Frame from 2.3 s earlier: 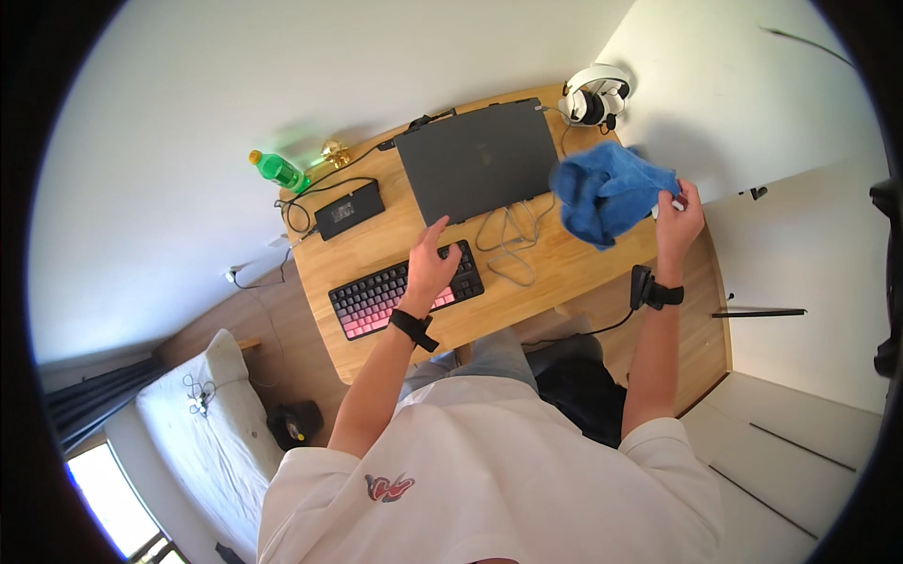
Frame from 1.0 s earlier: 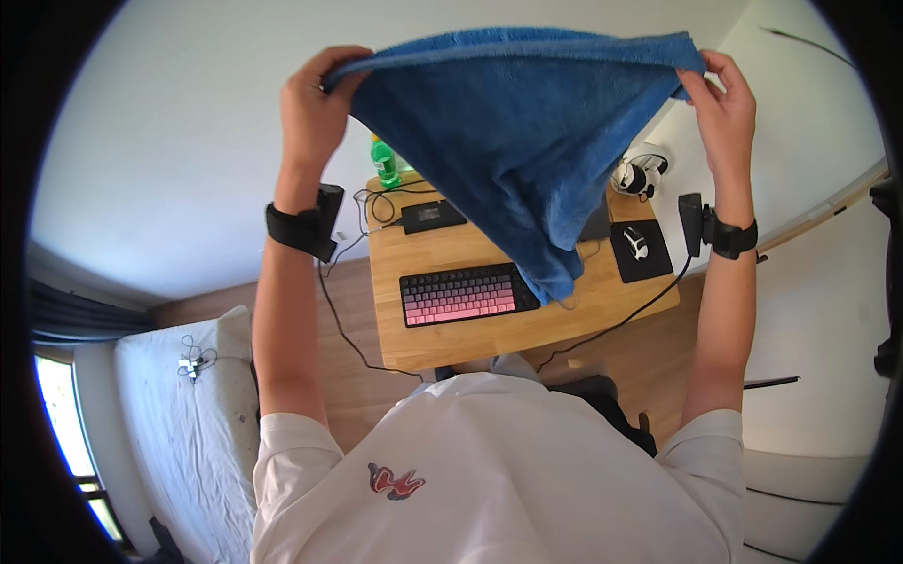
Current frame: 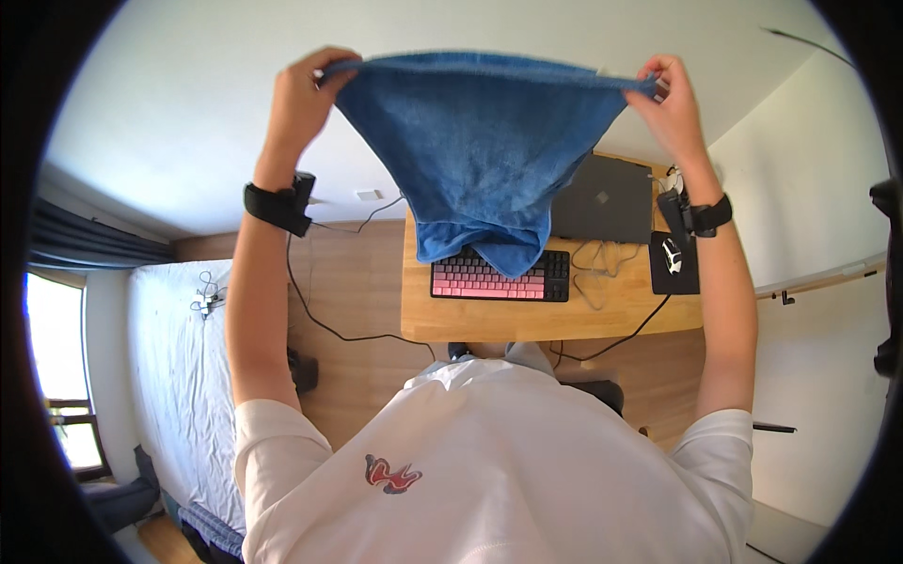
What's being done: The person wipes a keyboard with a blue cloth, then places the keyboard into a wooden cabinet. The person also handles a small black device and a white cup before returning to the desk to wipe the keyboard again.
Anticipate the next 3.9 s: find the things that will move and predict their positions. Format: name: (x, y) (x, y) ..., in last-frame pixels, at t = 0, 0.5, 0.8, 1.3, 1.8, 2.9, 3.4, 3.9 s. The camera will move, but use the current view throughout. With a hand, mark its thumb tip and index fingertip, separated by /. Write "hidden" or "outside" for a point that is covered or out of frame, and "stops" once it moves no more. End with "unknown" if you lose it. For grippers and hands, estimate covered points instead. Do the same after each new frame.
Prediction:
blue cloth: (483, 152) (473, 185) (472, 184) (468, 228) (469, 231) (480, 217) (479, 227) (485, 256)
left hand: (349, 70)/(354, 58) (380, 132)/(379, 126) (386, 134)/(383, 127) (409, 268)/(413, 258) (424, 277)/(427, 254) (397, 209)/(397, 204) (377, 212)/(396, 198) (378, 239)/(383, 233)
right hand: (624, 89)/(639, 68) (566, 135)/(570, 128) (555, 141)/(559, 135) (525, 267)/(522, 256) (522, 275)/(516, 266) (557, 199)/(561, 180) (581, 209)/(585, 206) (591, 250)/(588, 246)

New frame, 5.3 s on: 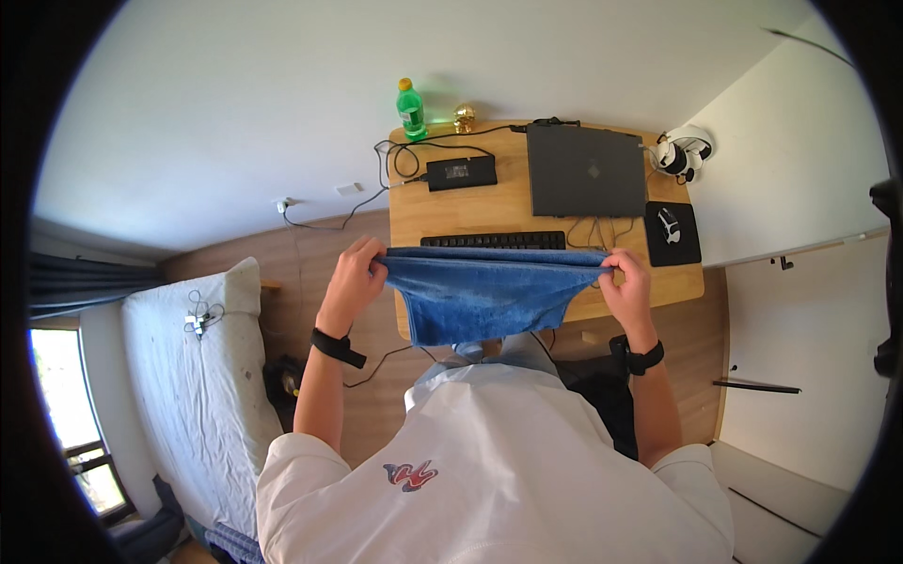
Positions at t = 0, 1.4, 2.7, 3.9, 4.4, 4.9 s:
blue cloth: (490, 292) (483, 259) (482, 261) (478, 229) stops
left hand: (375, 264)/(381, 255) (403, 219)/(400, 209) (415, 328)/(408, 323) (388, 262)/(389, 249) (393, 218)/(388, 210) (393, 204)/(387, 201)
right hand: (608, 269)/(608, 264) (554, 211)/(551, 203) (555, 318)/(563, 319) (576, 236)/(574, 227) (562, 204)/(566, 197) (551, 199)/(556, 195)

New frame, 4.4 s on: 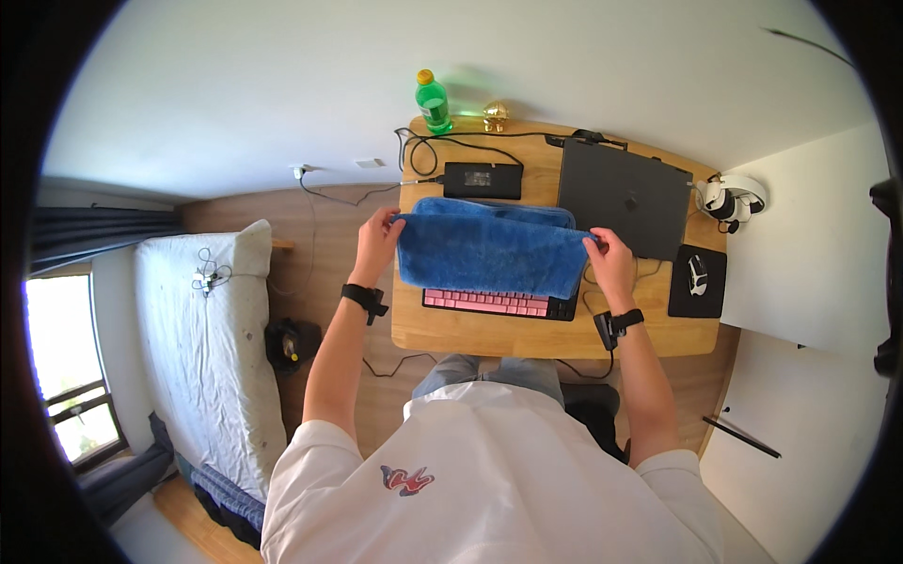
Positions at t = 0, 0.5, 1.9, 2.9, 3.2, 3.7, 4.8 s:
blue cloth: (491, 250) (489, 245) (490, 240) (456, 237) (441, 239) (452, 231) (440, 233)
left hand: (400, 222)/(397, 212) (405, 201)/(400, 196) (566, 297)/(565, 263) (488, 276)/(474, 262) (440, 263)/(423, 252) (414, 260)/(400, 255) (416, 245)/(419, 243)
right hand: (587, 239)/(593, 231) (578, 224)/(585, 219) (565, 263)/(571, 259) (501, 202)/(522, 181) (450, 193)/(476, 169) (426, 233)/(431, 213) (471, 242)/(474, 245)

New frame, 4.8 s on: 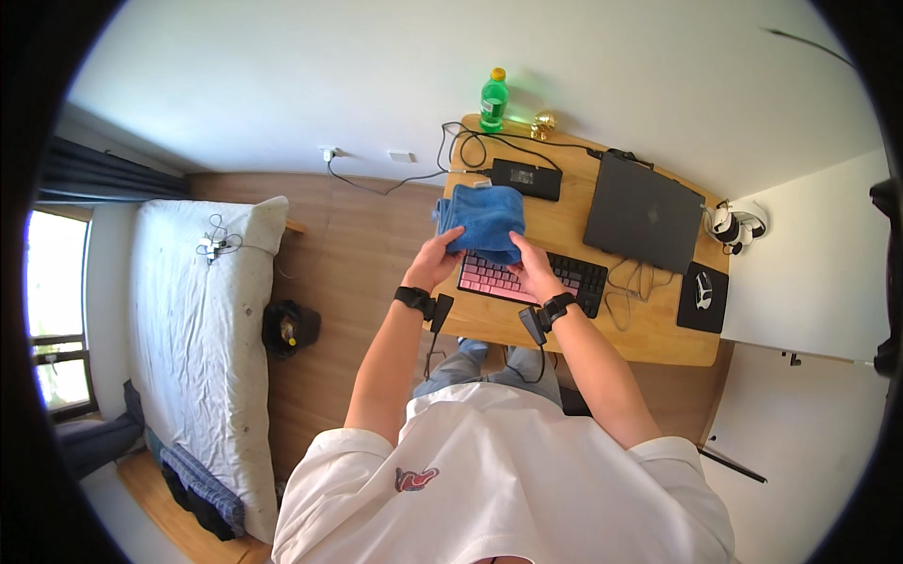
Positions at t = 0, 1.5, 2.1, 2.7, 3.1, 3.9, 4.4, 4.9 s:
blue cloth: (481, 221) (663, 278) (655, 330) (648, 333) (672, 285) (478, 206) (502, 205) (500, 238)
left hand: (459, 228)/(460, 228) (635, 277)/(634, 254) (627, 342)/(644, 327) (573, 279)/(576, 262) (558, 259)/(554, 241) (475, 227)/(480, 213) (456, 293)/(448, 280) (475, 294)/(477, 257)
right hand: (511, 233)/(509, 238) (666, 314)/(676, 303) (656, 361)/(662, 359) (657, 353)/(659, 356) (676, 307)/(690, 300) (501, 255)/(500, 206) (512, 243)/(491, 217) (502, 283)/(481, 262)

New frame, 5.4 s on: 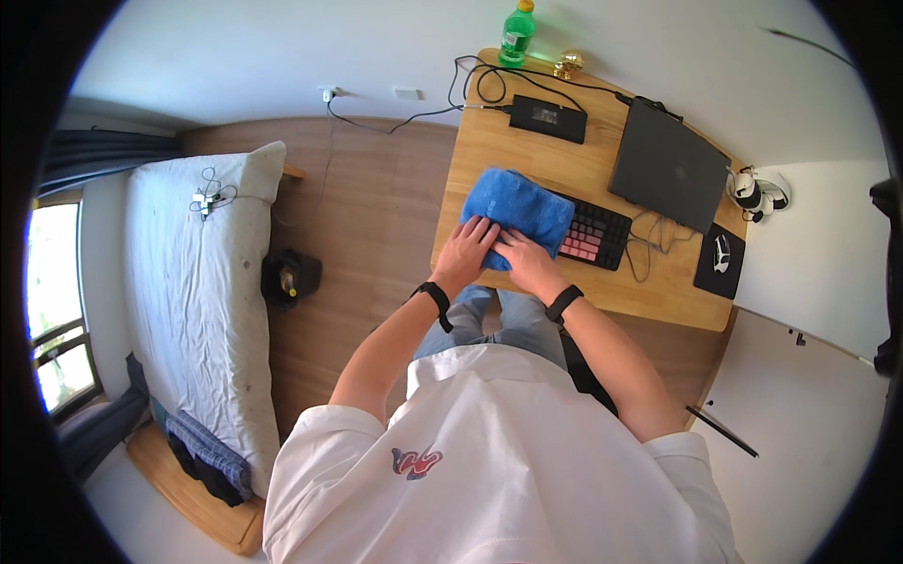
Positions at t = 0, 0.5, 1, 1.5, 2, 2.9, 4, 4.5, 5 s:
blue cloth: (518, 214) (528, 251) (596, 143) (549, 194) (544, 214) (549, 261) (599, 200) (588, 208) (577, 226)
left hand: (483, 260)/(495, 228) (493, 285)/(504, 267) (563, 169)/(583, 146) (517, 232)/(535, 218) (514, 254)/(530, 239) (521, 293)/(535, 281) (553, 224)/(573, 210) (553, 236)/(565, 228) (545, 258)/(558, 248)
right hand: (514, 262)/(493, 241) (531, 292)/(514, 268) (610, 180)/(611, 148) (559, 235)/(552, 217) (552, 255)/(546, 241) (554, 307)/(549, 288) (595, 240)/(601, 212) (587, 252)/(587, 226) (578, 270)/(578, 245)

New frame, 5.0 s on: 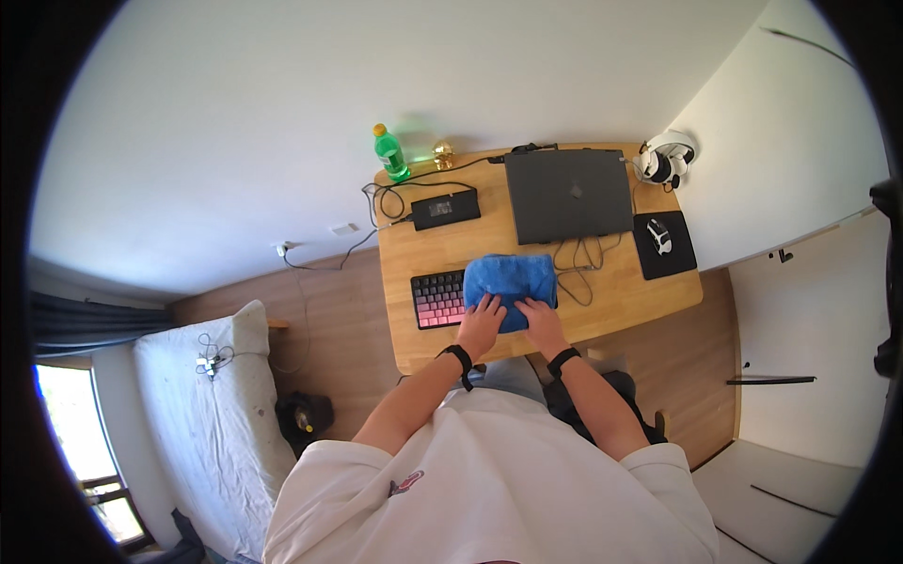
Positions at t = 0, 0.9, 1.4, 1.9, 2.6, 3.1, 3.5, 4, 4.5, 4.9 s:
blue cloth: (509, 286) (521, 320) (545, 280) (534, 245) (531, 279) (531, 296) (527, 316) (520, 316) (484, 291) (424, 244)
left hand: (493, 326)/(500, 312) (507, 352)/(514, 339) (532, 281)/(534, 266) (527, 282)/(536, 266) (516, 317)/(524, 308) (513, 331)/(522, 322) (509, 348)/(515, 334) (500, 341)/(510, 327) (447, 291)/(453, 274) (409, 278)/(411, 257)
right hand: (529, 323)/(518, 302) (539, 354)/(531, 338) (568, 282)/(565, 258) (561, 279)/(553, 257) (548, 318)/(543, 302) (545, 338)/(540, 320) (538, 352)/(536, 337) (542, 345)/(535, 329) (499, 288)/(489, 269) (459, 262)/(441, 244)

